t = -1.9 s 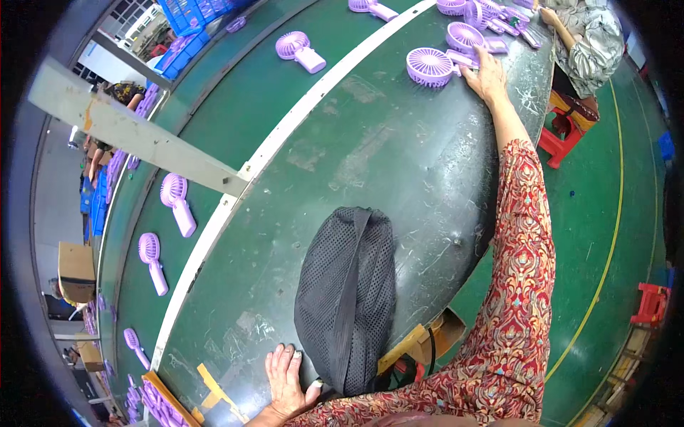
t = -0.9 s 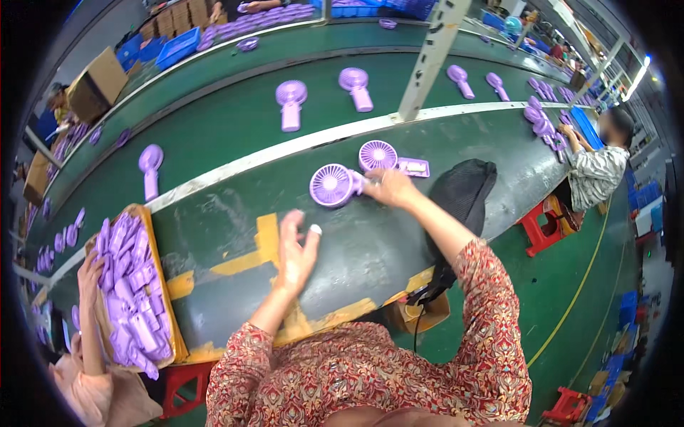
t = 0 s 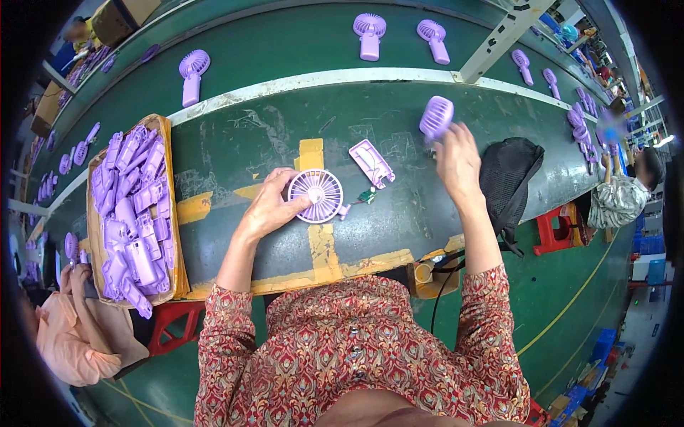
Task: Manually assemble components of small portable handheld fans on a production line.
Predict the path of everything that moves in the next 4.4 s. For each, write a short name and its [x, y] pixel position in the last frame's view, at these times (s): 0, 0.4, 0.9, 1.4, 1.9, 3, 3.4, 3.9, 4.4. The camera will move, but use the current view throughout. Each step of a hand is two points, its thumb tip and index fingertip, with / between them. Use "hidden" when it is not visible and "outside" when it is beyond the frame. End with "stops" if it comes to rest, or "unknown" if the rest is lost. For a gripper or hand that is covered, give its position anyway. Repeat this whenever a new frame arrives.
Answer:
purple handheld fan: [317, 196] [319, 199] [329, 203] [329, 204] [323, 207] [315, 195] [316, 188] [325, 173] [327, 170]
purple handheld fan: [436, 117] [430, 103] stops
left hand: [313, 201]/[301, 178] [286, 180]/[289, 182] [277, 183]/[285, 200] [270, 191]/[281, 208] [316, 223]/[302, 200] [312, 197]/[297, 150] [315, 186]/[297, 152] [330, 206]/[318, 176] [317, 215]/[317, 209]
right hand: [441, 146]/[443, 128] [395, 163]/[367, 146] [406, 173]/[391, 162] [394, 201]/[397, 201] [380, 219]/[381, 211] [345, 219]/[341, 225] [338, 230]/[330, 229] [343, 213]/[332, 211] [344, 203]/[331, 209]

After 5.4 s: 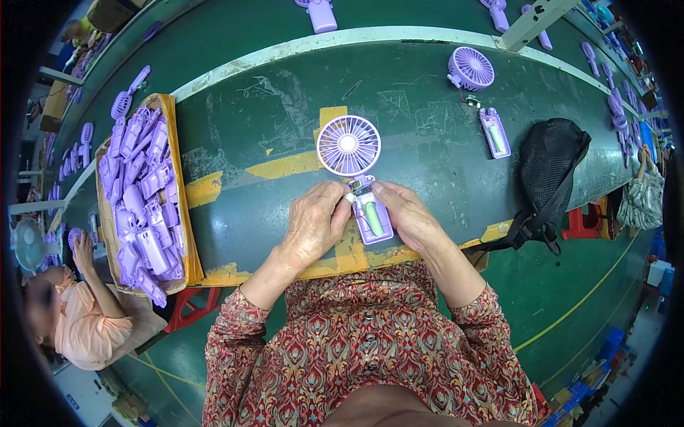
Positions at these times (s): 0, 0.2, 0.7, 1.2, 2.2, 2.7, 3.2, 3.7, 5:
left hand: [347, 202]/[344, 196] [347, 203]/[346, 196] [348, 210]/[362, 192] [351, 212]/[365, 192] [348, 219]/[363, 192] [347, 211]/[363, 191] [349, 205]/[364, 187] stops
right hand: [375, 182]/[356, 188] [374, 183]/[356, 188] [365, 205]/[351, 189] stops

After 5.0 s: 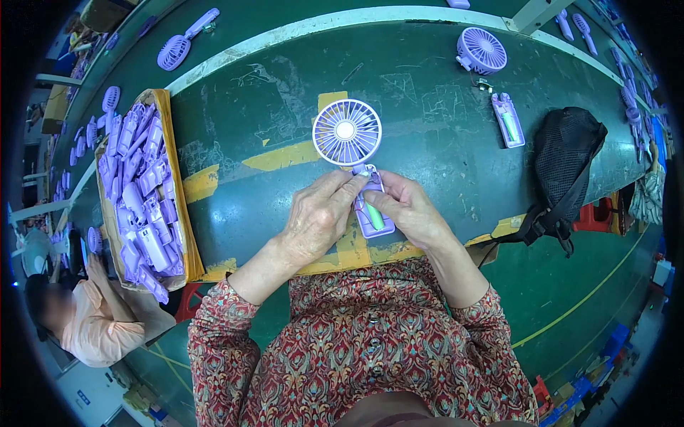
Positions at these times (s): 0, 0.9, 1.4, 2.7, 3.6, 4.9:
purple handheld fan: [347, 133] [350, 138] [347, 121] [381, 111] [382, 112] [353, 118]
purple handle cover: hidden hidden hidden hidden [236, 135] [345, 189]
left hand: [346, 197]/[364, 178] [350, 207]/[367, 186] [350, 188]/[366, 163] [146, 133]/[131, 115] [219, 162]/[208, 140] [357, 214]/[329, 171]
right hand: [366, 193]/[354, 178] [367, 198]/[355, 183] [378, 172]/[365, 171] [383, 159]/[370, 158] [379, 161]/[365, 159] [372, 174]/[356, 153]

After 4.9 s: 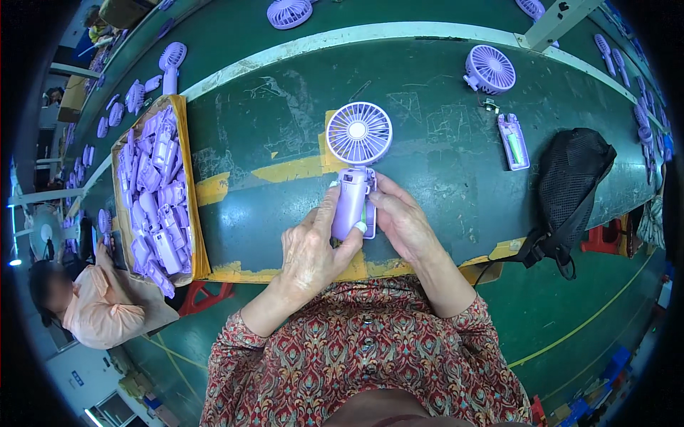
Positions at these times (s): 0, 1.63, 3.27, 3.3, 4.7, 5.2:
purple handheld fan: [359, 136] [379, 139] outside stops
purple handle cover: [348, 204] [361, 209] [323, 16] stops
purple handheld fan: [136, 96] [136, 96] [174, 82] [174, 82] [341, 141] [337, 161]
purple handheld fan: [290, 12] [290, 12] [290, 12] [290, 12] [487, 80] [476, 79]
left hand: [355, 230]/[331, 188] [366, 232]/[365, 225] [191, 62]/[188, 57] [190, 63]/[186, 59] [384, 213]/[390, 191] [330, 184]/[314, 151]
right hand: [372, 193]/[359, 170] [363, 199]/[355, 176] [433, 8]/outside [430, 8]/outside [514, 95]/[518, 75] [382, 163]/[401, 126]

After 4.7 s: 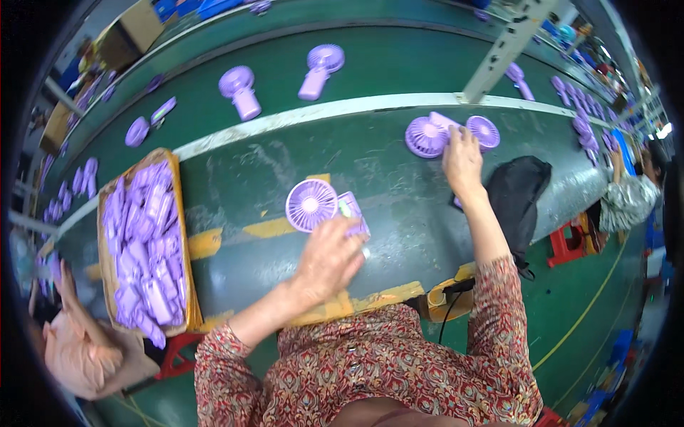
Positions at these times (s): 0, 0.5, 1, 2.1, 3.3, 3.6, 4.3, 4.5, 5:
purple handheld fan: [312, 205] [296, 236] [270, 247] [292, 268] [285, 282] [292, 272] [300, 242] [314, 223] [319, 218]
left hand: [359, 254]/[362, 234] [311, 237]/[294, 212] [286, 237]/[268, 215] [297, 258]/[285, 215] [292, 278]/[291, 229] [309, 267]/[295, 222] [304, 240]/[281, 208] [334, 271]/[328, 251] [327, 260]/[325, 251]
right hand: [453, 143]/[454, 126] [352, 216]/[364, 185] [369, 254]/[362, 227] [339, 275]/[335, 275] [344, 277]/[335, 282] [332, 310]/[324, 296] [332, 264]/[328, 268] [341, 244]/[332, 251] [340, 243]/[332, 251]

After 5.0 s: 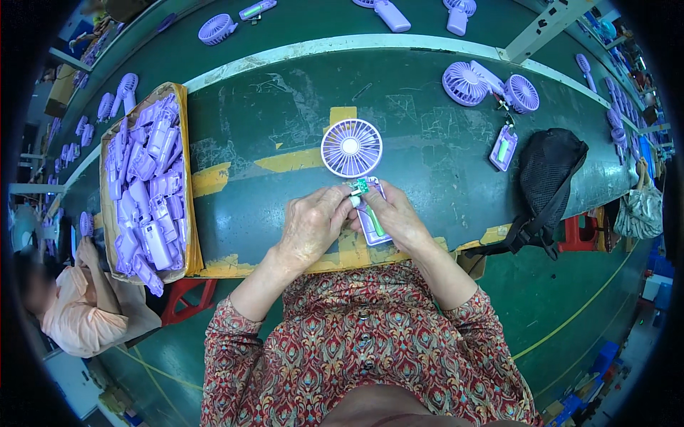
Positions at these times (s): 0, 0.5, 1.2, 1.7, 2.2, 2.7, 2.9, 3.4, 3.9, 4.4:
purple handheld fan: [352, 149] [355, 148] [353, 149] [350, 150] [348, 151] [349, 151] [351, 147] [355, 146] [366, 148] [365, 144]
left hand: [350, 202]/[349, 191] [341, 196]/[342, 189] [347, 196]/[343, 192] [347, 203]/[347, 195] [347, 212]/[363, 194] [347, 213]/[365, 191] [345, 202]/[353, 180] [352, 214]/[351, 205] [276, 172]/[276, 157] [172, 134]/[172, 134]
right hand: [366, 185]/[356, 192] [382, 180]/[359, 191] [377, 185]/[359, 188] [373, 188]/[356, 189] [363, 204]/[353, 191] [368, 200]/[354, 189] [372, 187]/[355, 188] [369, 188]/[354, 189] [380, 188]/[364, 186] [376, 186]/[362, 180]

